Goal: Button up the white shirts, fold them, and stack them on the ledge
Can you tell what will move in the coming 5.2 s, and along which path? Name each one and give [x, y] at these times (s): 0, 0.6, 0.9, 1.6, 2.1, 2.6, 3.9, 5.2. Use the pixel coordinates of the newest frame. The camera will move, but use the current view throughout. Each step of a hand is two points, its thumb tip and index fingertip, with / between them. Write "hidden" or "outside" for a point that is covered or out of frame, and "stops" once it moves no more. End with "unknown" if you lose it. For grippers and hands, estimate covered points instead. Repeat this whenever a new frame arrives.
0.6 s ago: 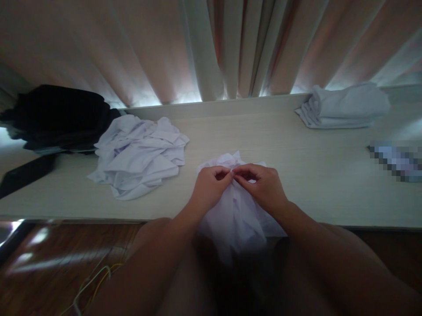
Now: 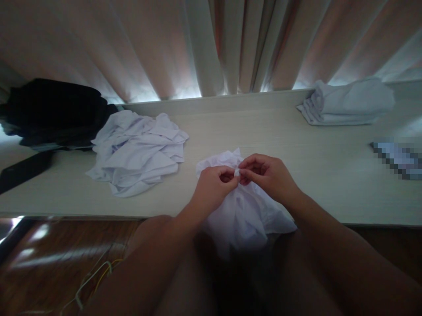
left hand: [240, 178]/[243, 180] [239, 179]/[241, 182] [239, 179]/[242, 181] [237, 181]/[240, 185] [240, 177]/[238, 182] [245, 174]/[237, 182] [241, 193]/[235, 184] [226, 159]/[225, 170]
right hand: [239, 173]/[240, 169] [241, 175]/[243, 163] [240, 175]/[238, 165] [242, 176]/[242, 171] [243, 172]/[250, 165] [240, 175]/[246, 173] [251, 170]/[256, 175] [252, 173]/[256, 182]

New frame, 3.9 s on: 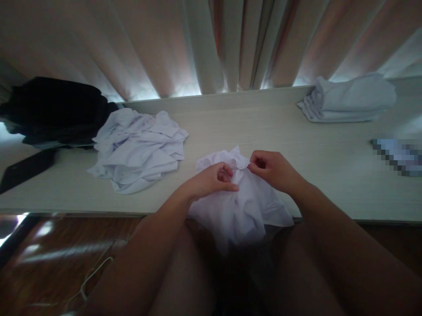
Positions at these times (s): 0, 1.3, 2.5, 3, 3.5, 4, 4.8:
white button-up shirt: [237, 202] [240, 199] [242, 197] [242, 196] [249, 196] [242, 196] [239, 196]
left hand: [239, 189]/[234, 180] [225, 156]/[224, 166] [234, 167]/[229, 171] [236, 172]/[230, 175] [240, 174]/[233, 178] stops
right hand: [250, 167]/[255, 171] [250, 168]/[254, 178] [271, 198]/[271, 189] [272, 193]/[287, 195] [258, 176]/[260, 182] [250, 177]/[245, 179] [246, 175]/[238, 176]

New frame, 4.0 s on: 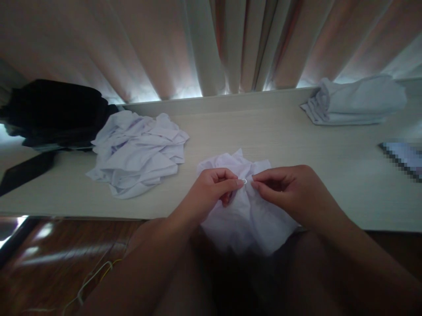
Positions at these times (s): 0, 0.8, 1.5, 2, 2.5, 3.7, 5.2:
left hand: [246, 183]/[237, 190] [244, 185]/[237, 189] [246, 185]/[239, 188] [244, 176]/[239, 191] [244, 186]/[241, 195] [248, 193]/[241, 198] [247, 186]/[246, 187]
right hand: [254, 186]/[248, 187] [250, 184]/[240, 183] [244, 185]/[243, 181] [244, 184]/[243, 181] [244, 183]/[243, 185] [251, 189]/[247, 181] [246, 181]/[243, 179]

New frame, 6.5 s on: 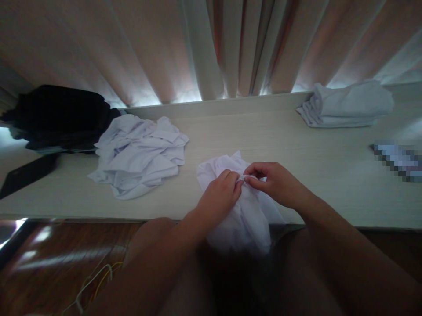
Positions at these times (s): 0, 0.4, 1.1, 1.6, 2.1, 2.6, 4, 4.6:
left hand: [242, 182]/[241, 186] [241, 185]/[240, 191] [247, 186]/[244, 194] [246, 184]/[243, 194] [245, 183]/[241, 194] [245, 184]/[242, 195] [250, 192]/[243, 198] [250, 199]/[245, 202]
right hand: [245, 180]/[245, 182] [247, 182]/[246, 184] [249, 183]/[249, 188] [248, 184]/[248, 186] [247, 182]/[247, 185] [250, 185]/[249, 185] [255, 202]/[251, 187] [256, 186]/[259, 179]

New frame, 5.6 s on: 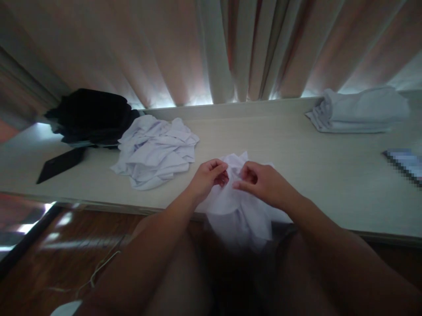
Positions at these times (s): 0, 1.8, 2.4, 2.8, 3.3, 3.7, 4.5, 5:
white button-up shirt: [238, 205] [230, 192] [243, 193] [243, 195] [239, 196] stops
left hand: [232, 167]/[227, 174] [210, 149]/[214, 152] [245, 180]/[240, 179] [214, 164]/[218, 168] [232, 179]/[235, 181] [222, 177]/[223, 177] [229, 170]/[224, 178] [234, 178]/[229, 185]
right hand: [234, 185]/[245, 181] [226, 173]/[223, 174] [257, 152]/[253, 154] [241, 178]/[256, 193] [230, 186]/[229, 178] [234, 178]/[235, 176] [230, 179]/[232, 177] [233, 178]/[236, 175]

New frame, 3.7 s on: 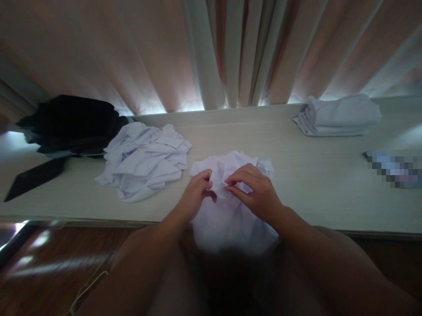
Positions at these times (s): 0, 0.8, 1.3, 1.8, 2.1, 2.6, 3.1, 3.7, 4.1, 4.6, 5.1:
left hand: [215, 186]/[216, 186] [222, 179]/[218, 186] [228, 186]/[223, 193] [225, 184]/[219, 192] [226, 189]/[220, 197] [226, 187]/[226, 195] [229, 193]/[229, 202] [226, 199]/[225, 201] [230, 202]/[226, 206] [227, 192]/[224, 199] [234, 204]/[226, 202]
right hand: [227, 187]/[229, 185] [224, 188]/[226, 186] [227, 186]/[229, 183] [222, 202]/[227, 195] [222, 196]/[228, 191] [226, 197]/[231, 194] [227, 199]/[233, 197] [228, 200]/[229, 196] [227, 201]/[229, 198] [226, 200]/[232, 195] [228, 199]/[226, 196]

